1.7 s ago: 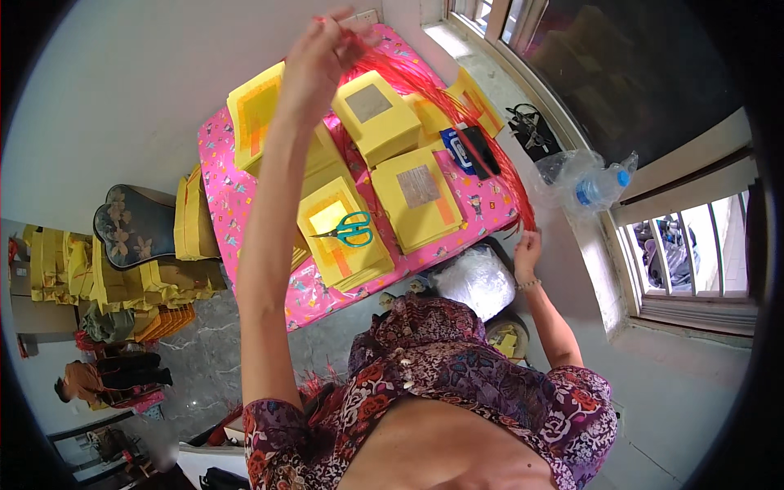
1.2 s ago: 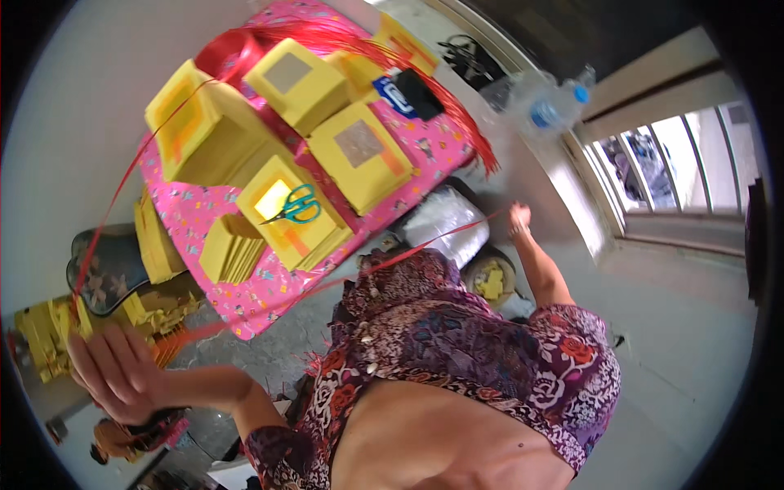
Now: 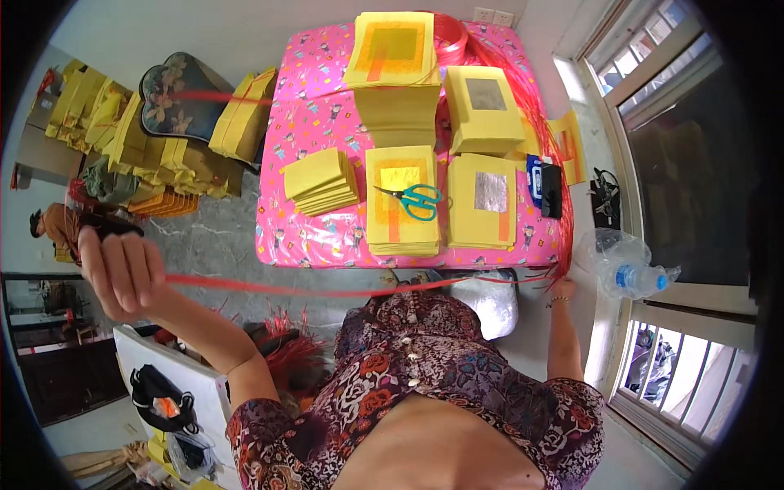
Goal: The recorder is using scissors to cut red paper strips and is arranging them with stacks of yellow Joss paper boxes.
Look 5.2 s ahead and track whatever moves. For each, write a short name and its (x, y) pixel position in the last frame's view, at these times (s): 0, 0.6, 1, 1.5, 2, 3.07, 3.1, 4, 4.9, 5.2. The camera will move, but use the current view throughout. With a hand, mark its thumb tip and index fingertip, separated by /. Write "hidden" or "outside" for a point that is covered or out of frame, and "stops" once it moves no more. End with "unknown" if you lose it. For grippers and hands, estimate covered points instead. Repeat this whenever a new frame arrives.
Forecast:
long red ribbon: (318, 293) (328, 267) (341, 263) (349, 269) (293, 267) (315, 260) (316, 259) (331, 233) (307, 246) (293, 245)
left hand: (92, 269)/(99, 276) (239, 258)/(243, 261) (252, 251)/(252, 252) (253, 252)/(252, 252) (256, 258)/(258, 253) (257, 251)/(259, 250) (257, 252)/(258, 251) (327, 235)/(332, 237) (252, 226)/(273, 221) (165, 242)/(176, 233)
right hand: (564, 274)/(563, 278) (578, 256)/(575, 257) (575, 251)/(571, 260) (567, 257)/(567, 260) (429, 215)/(421, 201) (368, 260)/(368, 256) (368, 260)/(367, 256) (337, 233)/(334, 227) (324, 267)/(311, 249) (380, 245)/(389, 253)

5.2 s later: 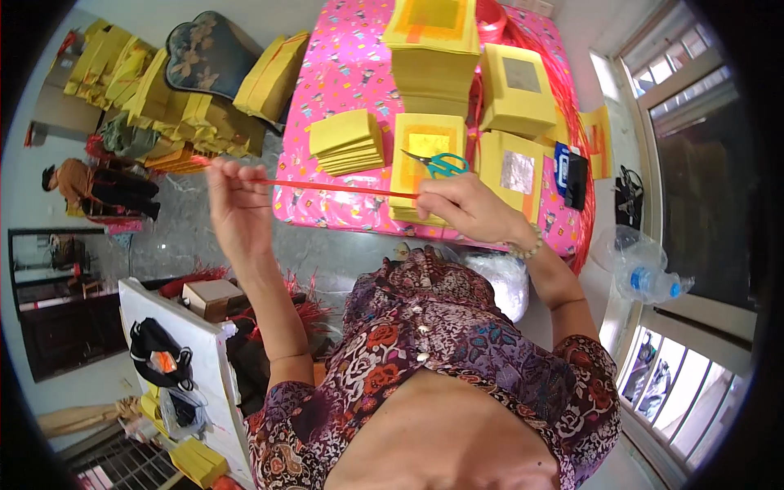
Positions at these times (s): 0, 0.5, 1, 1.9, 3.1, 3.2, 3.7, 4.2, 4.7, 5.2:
long red ribbon: (337, 189) (312, 215) (322, 207) (388, 201) (378, 171) (384, 171) (403, 152) (411, 162) (421, 128) (442, 129)
left hand: (203, 175)/(217, 167) (193, 199)/(202, 188) (146, 236)/(142, 240) (227, 280)/(215, 270) (375, 186)/(372, 145) (386, 188)/(388, 163) (366, 182)/(367, 183) (410, 170)/(418, 150) (411, 141)/(423, 143) (440, 142)/(439, 146)
right hand: (423, 200)/(429, 213) (433, 226)/(440, 231) (461, 184)/(468, 193) (446, 164)/(466, 167) (392, 170)/(398, 169) (395, 176)/(400, 173) (444, 139)/(448, 139) (427, 164)/(432, 152) (440, 113)/(430, 119) (449, 96)/(442, 93)

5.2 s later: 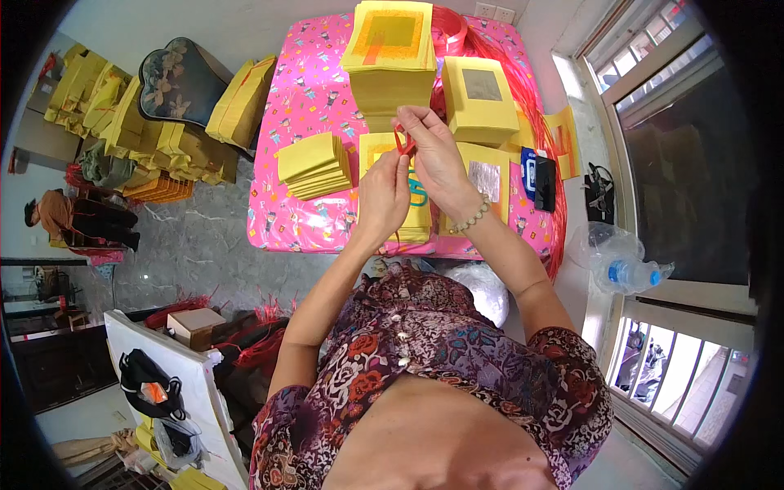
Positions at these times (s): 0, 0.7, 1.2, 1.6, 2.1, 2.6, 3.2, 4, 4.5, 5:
long red ribbon: (403, 145) (365, 165) (317, 209) (337, 220) (351, 198) (324, 192) (375, 191) (376, 161) (374, 145) (361, 179)
left hand: (403, 157)/(403, 161) (342, 120)/(352, 140) (133, 258)/(142, 274) (198, 282)/(197, 286) (343, 215)/(348, 208) (218, 245)/(219, 248) (366, 201)/(364, 195) (367, 176)/(371, 177) (384, 159)/(392, 160) (337, 137)/(349, 151)
right hand: (407, 112)/(401, 110) (382, 150)/(357, 152) (437, 172)/(450, 185) (438, 157)/(456, 168) (365, 190)/(382, 193) (426, 162)/(438, 168) (389, 188)/(398, 187) (403, 155)/(404, 150) (383, 143)/(371, 139) (372, 161)/(345, 163)

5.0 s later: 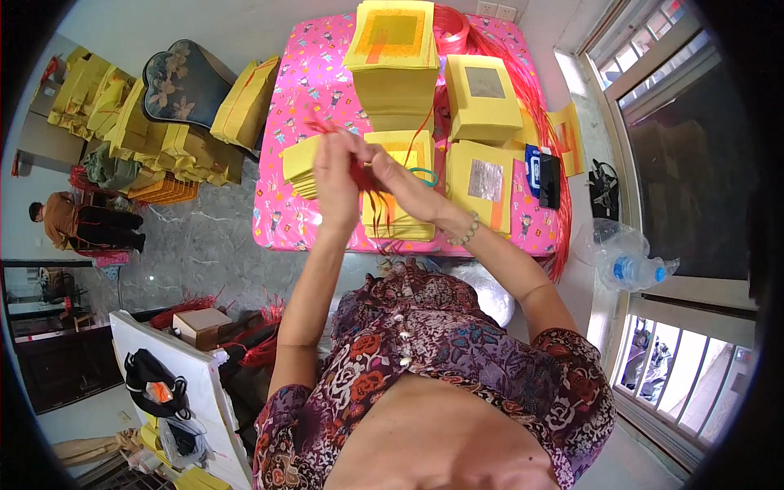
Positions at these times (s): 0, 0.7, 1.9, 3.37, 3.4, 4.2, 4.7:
long red ribbon: (364, 175) (333, 233) (339, 192) (381, 137) (382, 137) (327, 189) (326, 233)
left hand: (339, 135)/(351, 148) (184, 294)/(181, 297) (275, 222)/(264, 197) (382, 166)/(385, 161) (385, 166)/(386, 159) (244, 137)/(259, 149) (185, 263)/(188, 268)
right hand: (374, 158)/(349, 161) (439, 169)/(457, 181) (394, 177)/(404, 178) (396, 129)/(383, 129) (394, 129)/(381, 128) (356, 204)/(354, 217) (438, 177)/(453, 188)

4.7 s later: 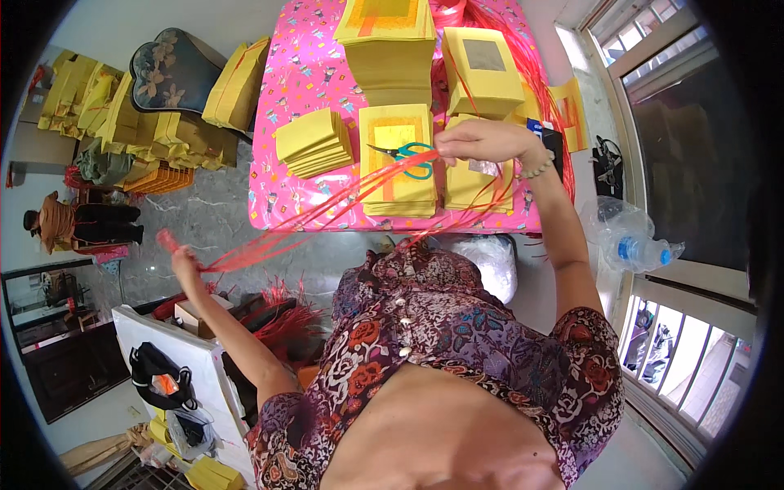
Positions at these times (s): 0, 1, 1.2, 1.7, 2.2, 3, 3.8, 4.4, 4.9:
long red ribbon: (325, 211) (319, 169) (334, 167) (356, 167) (373, 157) (378, 123) (292, 201) (343, 203) (351, 180)
left hand: (183, 249)/(187, 253) (209, 217)/(205, 212) (291, 182)/(276, 149) (310, 192)/(311, 187) (378, 170)/(376, 159) (382, 135)/(388, 128) (130, 203)/(142, 217) (222, 228)/(197, 238) (300, 206)/(306, 202)
right hand: (440, 151)/(456, 163) (418, 150)/(428, 152) (379, 159)/(388, 156) (412, 156)/(423, 152) (382, 162)/(388, 153) (385, 118)/(371, 121) (414, 197)/(431, 220) (404, 149)/(425, 162) (414, 164)/(427, 171)

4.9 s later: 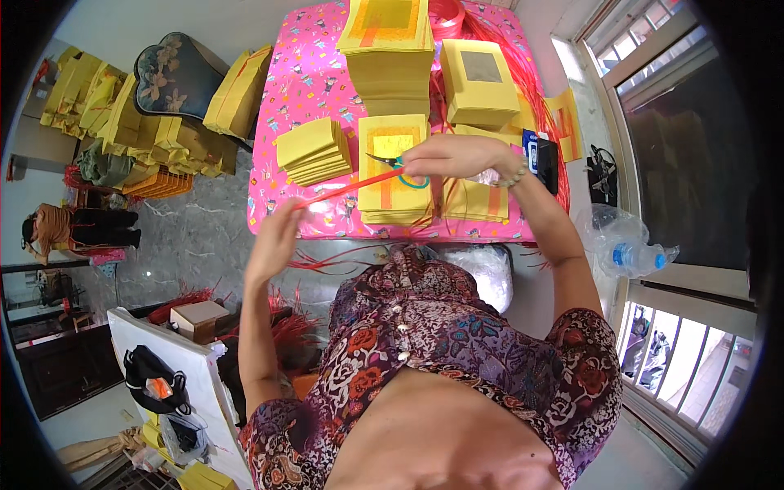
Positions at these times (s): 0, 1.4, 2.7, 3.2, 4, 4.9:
long red ribbon: (349, 187) (342, 180) (366, 118) (320, 156) (338, 206) (339, 181)
left hand: (298, 213)/(304, 210) (323, 196)/(317, 154) (370, 139)/(367, 139) (258, 107)/(266, 114) (279, 191)/(256, 165) (264, 207)/(267, 207)
right hand: (411, 172)/(423, 179) (382, 168)/(394, 164) (373, 111)/(359, 103) (336, 174)/(332, 164) (371, 177)/(387, 183) (417, 169)/(429, 166)

